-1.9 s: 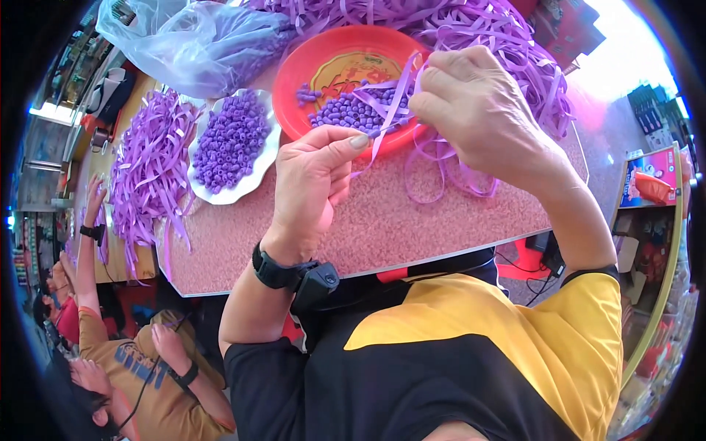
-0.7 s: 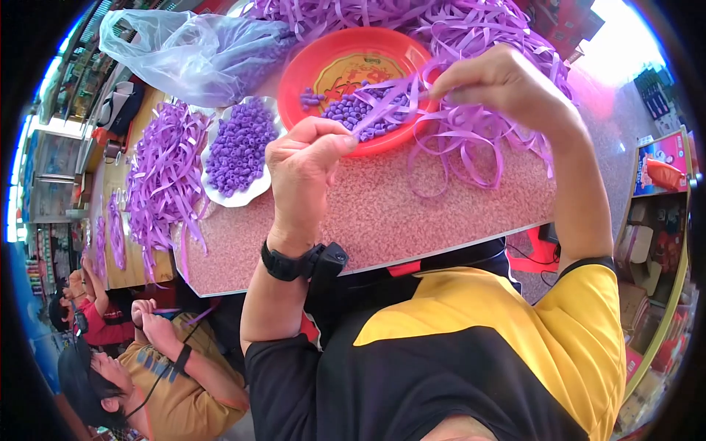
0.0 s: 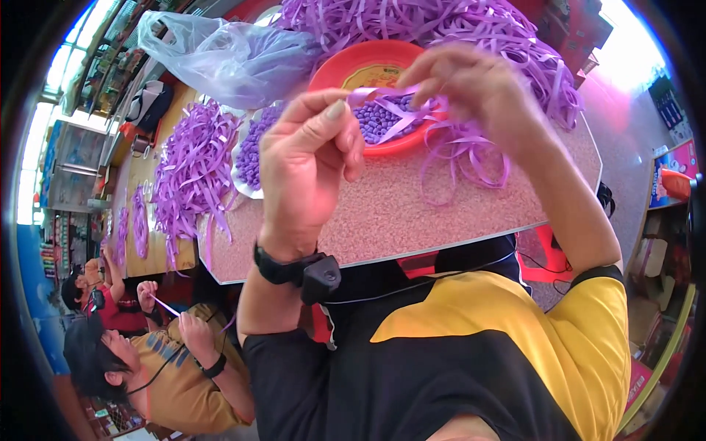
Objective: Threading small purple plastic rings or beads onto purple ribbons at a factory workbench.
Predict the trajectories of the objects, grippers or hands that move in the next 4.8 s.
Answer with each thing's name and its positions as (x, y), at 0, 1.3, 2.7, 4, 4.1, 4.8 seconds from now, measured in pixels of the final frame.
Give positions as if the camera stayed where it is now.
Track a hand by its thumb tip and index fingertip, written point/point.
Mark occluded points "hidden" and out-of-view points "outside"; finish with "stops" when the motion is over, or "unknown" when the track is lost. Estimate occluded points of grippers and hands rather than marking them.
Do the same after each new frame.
thin metal needle: hidden hidden (411, 87) (397, 126) (396, 128) hidden
right hand: (447, 61)/(428, 64) (424, 86)/(418, 99) (438, 103)/(417, 95) (426, 128)/(408, 121) (425, 128)/(407, 121) (422, 127)/(401, 116)

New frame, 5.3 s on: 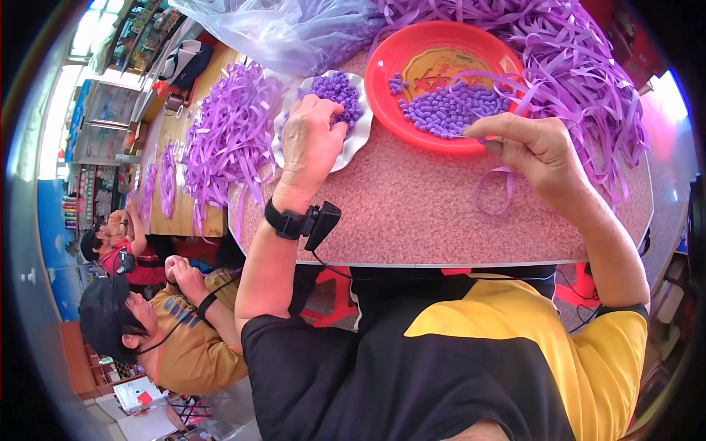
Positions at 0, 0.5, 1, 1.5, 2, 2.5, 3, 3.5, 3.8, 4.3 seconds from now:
purple ribbon: (511, 185) (511, 185) (511, 185) (511, 185) (511, 185) (511, 185) (511, 185) (511, 185) (511, 185) (510, 169)
thin metal needle: hidden hidden (485, 145) (481, 147) (474, 144) (465, 137) (469, 130) (465, 128) (468, 129) (474, 119)
small purple bead: hidden hidden (478, 144) (474, 147) (463, 143) (472, 137) (478, 132) (478, 130) hidden hidden
purple plastic ring bead: hidden hidden hidden hidden hidden (421, 119) (429, 114) (436, 118) (450, 122) hidden
left hand: (342, 126)/(339, 114) (347, 124)/(348, 116) (349, 121)/(350, 116) (348, 120)/(350, 115) (340, 118)/(341, 116) (404, 120)/(415, 122) (414, 119)/(423, 116) (420, 123)/(430, 112) (429, 123)/(439, 112) (485, 215)/(484, 211)
right hand: (497, 144)/(474, 133) (497, 149)/(471, 143) (491, 154)/(480, 135) (494, 154)/(481, 147) (492, 152)/(478, 144) (486, 147)/(463, 131) (487, 141)/(467, 124) (486, 140)/(467, 124) (488, 136)/(467, 119) (528, 114)/(508, 85)

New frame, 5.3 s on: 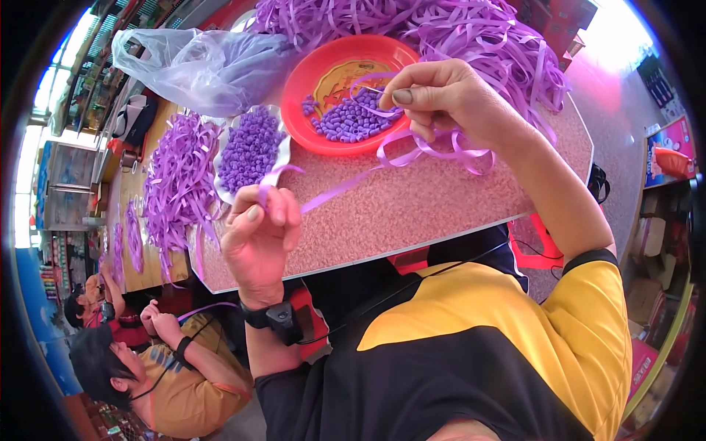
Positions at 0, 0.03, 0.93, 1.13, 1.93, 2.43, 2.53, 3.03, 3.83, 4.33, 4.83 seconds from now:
purple ribbon: (384, 164) (382, 164) (352, 176) (360, 165) (396, 171) (397, 172) (396, 173) (396, 174) (398, 177) stops
thin metal needle: (375, 90) (374, 91) hidden hidden (374, 122) (376, 122) (375, 123) (378, 128) (378, 132) (367, 133) (372, 132)
left hand: (256, 204)/(273, 193) (250, 207)/(266, 195) (211, 182)/(213, 168) (250, 162)/(261, 156) (339, 124)/(352, 125) (345, 129)/(354, 129) (345, 131)/(354, 130) (344, 134)/(352, 129) (353, 141)/(356, 132) (340, 143)/(339, 140) (347, 145)/(346, 143)
right hand: (395, 97)/(384, 106) (395, 97)/(385, 107) (401, 172)/(403, 173) (394, 139)/(385, 138) (402, 115)/(393, 110) (403, 117)/(392, 110) (404, 119)/(392, 111) (399, 126)/(395, 122) (399, 132)/(403, 138) (411, 126)/(391, 97) (397, 124)/(393, 114)

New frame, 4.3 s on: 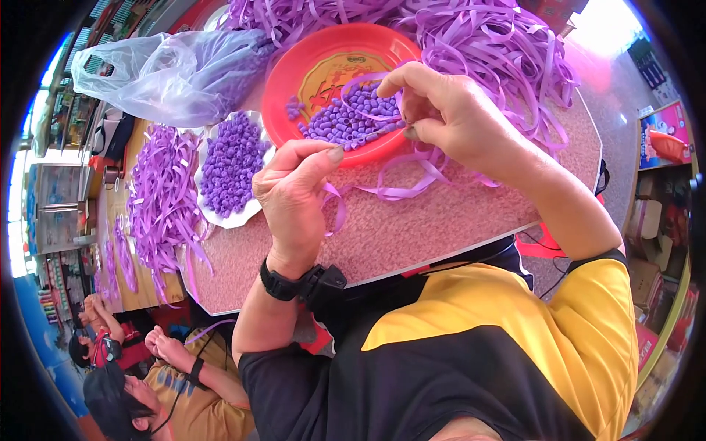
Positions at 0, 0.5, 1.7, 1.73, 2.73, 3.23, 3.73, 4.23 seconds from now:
purple ribbon: (399, 193) (397, 193) (400, 194) (400, 194) (400, 194) (339, 103) (339, 137) (415, 104)
left hand: (332, 153)/(332, 150) (341, 156)/(340, 154) (363, 160)/(341, 130) (369, 159)/(343, 124) (374, 142)/(366, 140) (284, 176)/(287, 181) (315, 170)/(317, 169) (379, 151)/(375, 146)
right hand: (413, 129)/(390, 97) (398, 128)/(393, 117) (406, 129)/(385, 118) (405, 129)/(384, 118) (418, 134)/(388, 128) (450, 49)/(430, 43) (423, 65)/(398, 74) (476, 38)/(449, 36)

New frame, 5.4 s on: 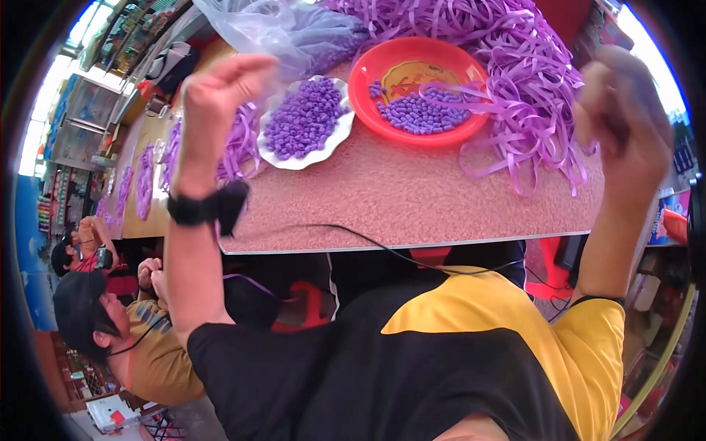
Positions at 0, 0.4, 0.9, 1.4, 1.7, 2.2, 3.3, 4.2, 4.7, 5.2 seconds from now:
thin metal needle: hidden hidden hidden hidden hidden (450, 89) (453, 101) (437, 132) stops
left hand: (265, 77)/(269, 62) (404, 322)/(462, 305) (487, 224)/(496, 236) (591, 372)/(585, 368) (582, 352)/(588, 341) (471, 228)/(484, 202) (208, 245)/(241, 234) (320, 151)/(319, 145) (311, 152)/(314, 145) (313, 152)/(315, 146)
right hand: (589, 68)/(565, 48) (586, 55)/(560, 34) (598, 54)/(572, 27) unknown

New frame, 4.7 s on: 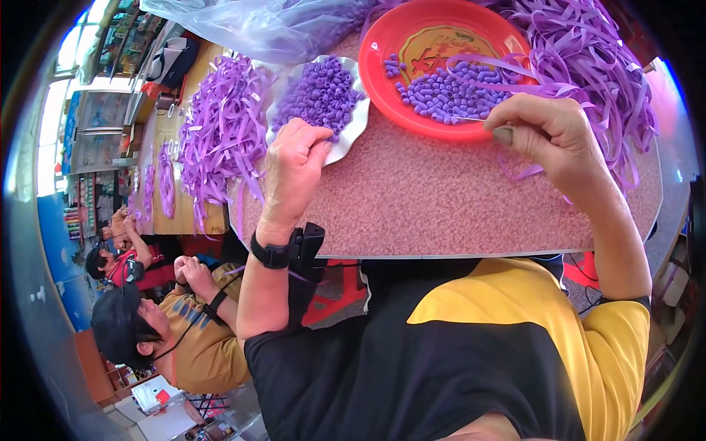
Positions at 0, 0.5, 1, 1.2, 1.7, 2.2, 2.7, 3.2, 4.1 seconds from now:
thin metal needle: (471, 119) (469, 118) (466, 118) (464, 118) (462, 122) (462, 117) (452, 106) (445, 122) (459, 124)
small purple bead: hidden hidden hidden hidden hidden hidden hidden (419, 112) (442, 125)
left hand: (325, 146)/(327, 139) (328, 146)/(329, 139) (326, 144)/(329, 141) (327, 140)/(331, 137) (326, 144)/(328, 139) (330, 142)/(331, 141) (347, 114)/(358, 100) (403, 113)/(416, 101) (429, 132)/(433, 114)
right hand: (502, 136)/(494, 129) (499, 131)/(494, 125) (497, 132)/(492, 125) (497, 132)/(491, 126) (503, 136)/(492, 128) (494, 132)/(489, 124) (496, 131)/(478, 116) (487, 134)/(469, 115) (497, 137)/(475, 125)

